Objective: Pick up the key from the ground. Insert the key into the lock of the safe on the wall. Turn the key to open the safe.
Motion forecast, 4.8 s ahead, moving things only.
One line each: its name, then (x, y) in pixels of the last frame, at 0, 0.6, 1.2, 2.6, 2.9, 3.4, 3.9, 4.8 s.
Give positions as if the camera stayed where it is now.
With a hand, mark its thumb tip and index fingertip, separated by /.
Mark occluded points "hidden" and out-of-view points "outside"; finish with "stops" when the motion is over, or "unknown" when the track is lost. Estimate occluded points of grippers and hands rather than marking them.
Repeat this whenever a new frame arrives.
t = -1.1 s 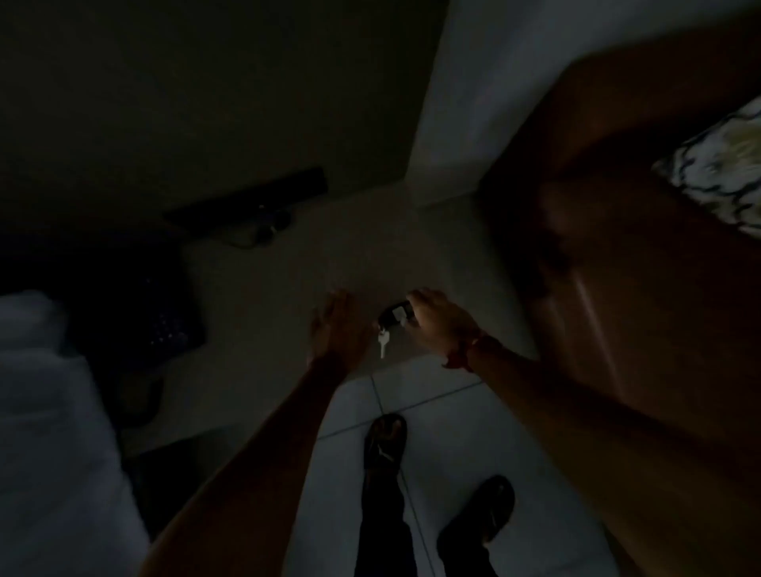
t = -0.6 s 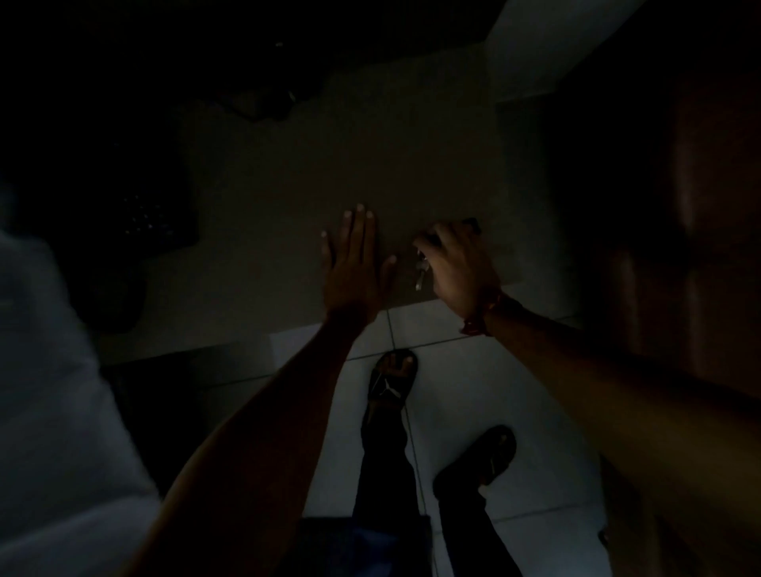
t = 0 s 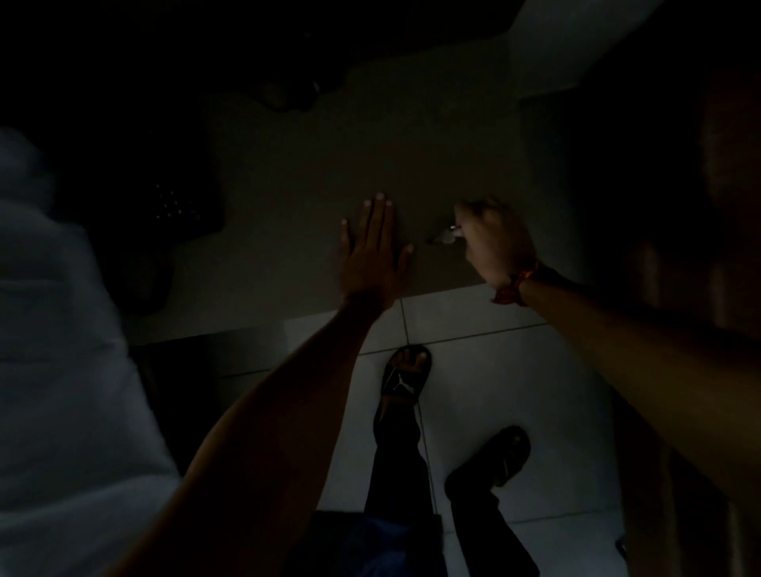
key with black key tag: (453, 233) outside hidden hidden hidden hidden hidden hidden
left hand: (407, 243)/(384, 204) outside unknown
right hand: (470, 232)/(463, 206) outside unknown

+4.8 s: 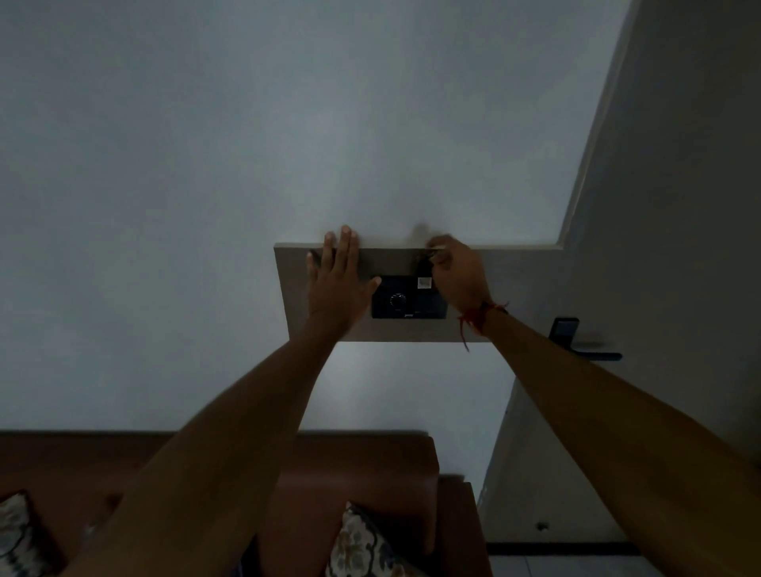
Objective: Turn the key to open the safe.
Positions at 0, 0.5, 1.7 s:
right hand: (442, 262)/(433, 251) (420, 259)/(438, 256) (424, 271)/(426, 273)

